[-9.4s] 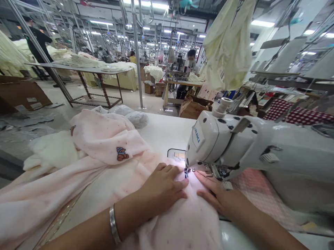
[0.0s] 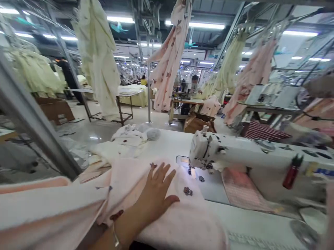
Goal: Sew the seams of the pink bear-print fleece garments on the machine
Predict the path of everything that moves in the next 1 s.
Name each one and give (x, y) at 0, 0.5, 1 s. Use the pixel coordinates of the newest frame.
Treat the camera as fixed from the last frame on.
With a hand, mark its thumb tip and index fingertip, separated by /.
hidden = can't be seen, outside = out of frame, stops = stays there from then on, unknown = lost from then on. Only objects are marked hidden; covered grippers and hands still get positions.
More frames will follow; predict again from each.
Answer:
pink bear-print fleece garment: (125, 198) (147, 195) (157, 179)
rounded pink fleece piece: hidden (274, 231) (280, 218)
left hand: (176, 203)/(174, 180) (175, 189)/(176, 175) (265, 203)/(265, 204)

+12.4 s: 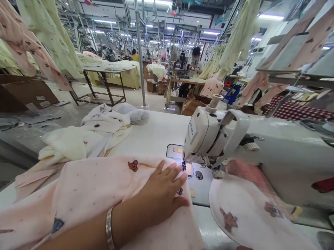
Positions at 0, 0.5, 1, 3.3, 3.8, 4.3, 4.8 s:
pink bear-print fleece garment: (110, 191) (117, 182) (118, 187) hidden outside (112, 239) (98, 216)
left hand: (190, 201)/(189, 176) (185, 188)/(181, 188) (189, 239)/(192, 213) unknown

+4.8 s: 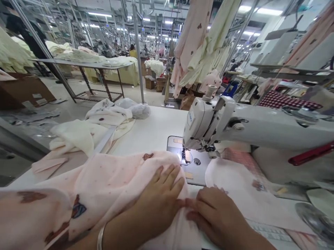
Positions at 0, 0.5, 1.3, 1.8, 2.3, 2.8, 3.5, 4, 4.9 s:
pink bear-print fleece garment: (112, 191) (116, 183) (127, 170) (139, 183) (125, 164) (132, 153) (135, 157) (135, 155) (139, 146)
left hand: (185, 198)/(185, 180) (184, 204)/(186, 181) (184, 177)/(186, 175) (184, 156)/(180, 158) (177, 152)/(179, 150) (177, 137)/(181, 137) (178, 177)/(181, 180) (180, 167)/(181, 156) (183, 164)/(182, 167)
right hand: (190, 210)/(187, 206) (193, 174)/(185, 170) (200, 156)/(197, 157) (201, 159)/(197, 157) (187, 173)/(191, 173) (196, 165)/(193, 166) (191, 177)/(187, 179) (188, 173)/(184, 173) (198, 153)/(193, 160)

